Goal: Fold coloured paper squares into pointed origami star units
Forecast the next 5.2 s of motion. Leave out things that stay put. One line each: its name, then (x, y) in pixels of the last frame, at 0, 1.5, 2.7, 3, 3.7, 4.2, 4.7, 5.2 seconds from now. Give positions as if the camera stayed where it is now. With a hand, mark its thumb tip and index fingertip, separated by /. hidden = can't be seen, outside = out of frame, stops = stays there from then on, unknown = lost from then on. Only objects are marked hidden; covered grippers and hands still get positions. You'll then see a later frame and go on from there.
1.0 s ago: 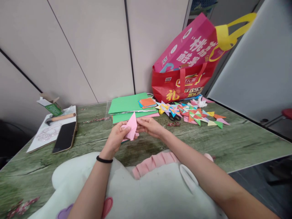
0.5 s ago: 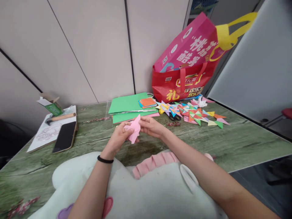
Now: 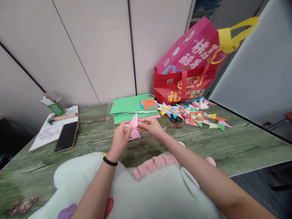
pink folded origami paper: (134, 127) (135, 136) (132, 129) (129, 128) (132, 132) (126, 124) (150, 124) (148, 131)
pale green unicorn plush pillow: (136, 194) (136, 194) (136, 194) (136, 194) (136, 194) (132, 199) (136, 218) outside
left hand: (133, 128)/(132, 124) (135, 129)/(133, 125) (134, 127)/(130, 129) (133, 127)/(129, 126) (131, 126)/(130, 127) (121, 117)/(122, 118) (145, 114)/(144, 116) (143, 122)/(143, 124)
right hand: (138, 123)/(138, 123) (134, 131)/(136, 129) (139, 132)/(132, 128) (137, 132)/(130, 128) (135, 130)/(131, 126) (133, 210)/(113, 161) outside outside

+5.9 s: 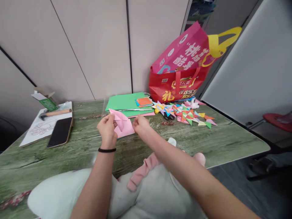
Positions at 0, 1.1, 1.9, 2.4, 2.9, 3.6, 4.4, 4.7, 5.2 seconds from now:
pink folded origami paper: (120, 120) (129, 130) (130, 129) (131, 127) (132, 127) (131, 128) (131, 128) (130, 130) (130, 132)
left hand: (116, 114)/(114, 116) (131, 122)/(129, 121) stops
right hand: (136, 115)/(137, 113) (130, 124)/(133, 119) (132, 118)/(134, 117) (133, 117)/(133, 117) (133, 117)/(133, 117) (133, 117)/(132, 118) (133, 118)/(132, 118) (133, 119)/(132, 120) (132, 120)/(133, 115)

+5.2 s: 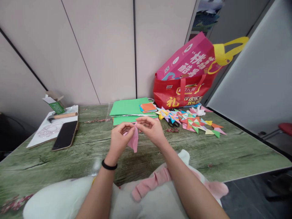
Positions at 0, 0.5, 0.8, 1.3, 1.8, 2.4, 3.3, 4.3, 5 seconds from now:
pink folded origami paper: (134, 139) (133, 139) (132, 140) (130, 143) (129, 143) (129, 143) (131, 141) (129, 130) (129, 130)
left hand: (136, 129)/(135, 128) (136, 128)/(134, 127) (136, 128)/(133, 125) (135, 130)/(132, 128) (136, 131)/(132, 129) (136, 131)/(132, 129) (135, 129)/(131, 126) (130, 126)/(130, 129) (130, 126)/(129, 123)
right hand: (136, 126)/(137, 121) (135, 129)/(135, 125) (134, 128)/(136, 126) (135, 127)/(133, 125) (134, 128)/(133, 127) (135, 128)/(133, 128) (134, 128)/(134, 126) (149, 126)/(142, 134) unknown

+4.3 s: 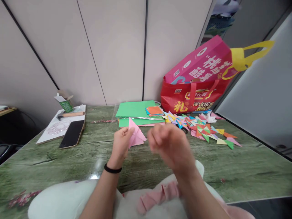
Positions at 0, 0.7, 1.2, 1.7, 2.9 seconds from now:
pink folded origami paper: (136, 133) (136, 133) (141, 138) (139, 133) (139, 138)
left hand: (138, 129)/(138, 132) (138, 129)/(137, 126) (144, 134)/(142, 132) (138, 127)/(137, 134) (142, 132)/(140, 133)

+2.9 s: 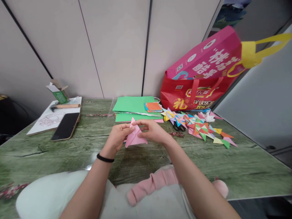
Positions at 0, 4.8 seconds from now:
pink folded origami paper: (135, 134) (128, 112)
left hand: (138, 128)/(136, 129) (131, 109)/(129, 109)
right hand: (140, 136)/(131, 126) (145, 124)/(143, 134)

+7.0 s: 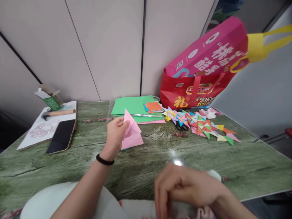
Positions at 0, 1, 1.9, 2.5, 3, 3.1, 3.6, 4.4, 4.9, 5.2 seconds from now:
pink folded origami paper: (131, 124) (125, 124) (136, 126) (135, 136) (136, 136) (136, 136) (135, 136) (137, 139) (133, 136) (134, 137)
pale green unicorn plush pillow: (132, 212) (134, 208) (142, 198) stops
left hand: (133, 121)/(130, 119) (127, 121)/(125, 120) (137, 122)/(136, 121) (138, 132)/(136, 131) (140, 130)/(140, 132) (140, 130)/(141, 131) (139, 129)/(138, 128) (139, 133)/(138, 129) (136, 131)/(135, 128) (136, 131)/(135, 127)
right hand: (155, 189)/(157, 207) (162, 210)/(164, 205) (160, 137)/(159, 139) (139, 137)/(141, 133) (141, 136)/(139, 132) (139, 139)/(139, 133) (141, 134)/(139, 132) (141, 133)/(141, 135) (145, 129)/(140, 128) (145, 137)/(135, 133)

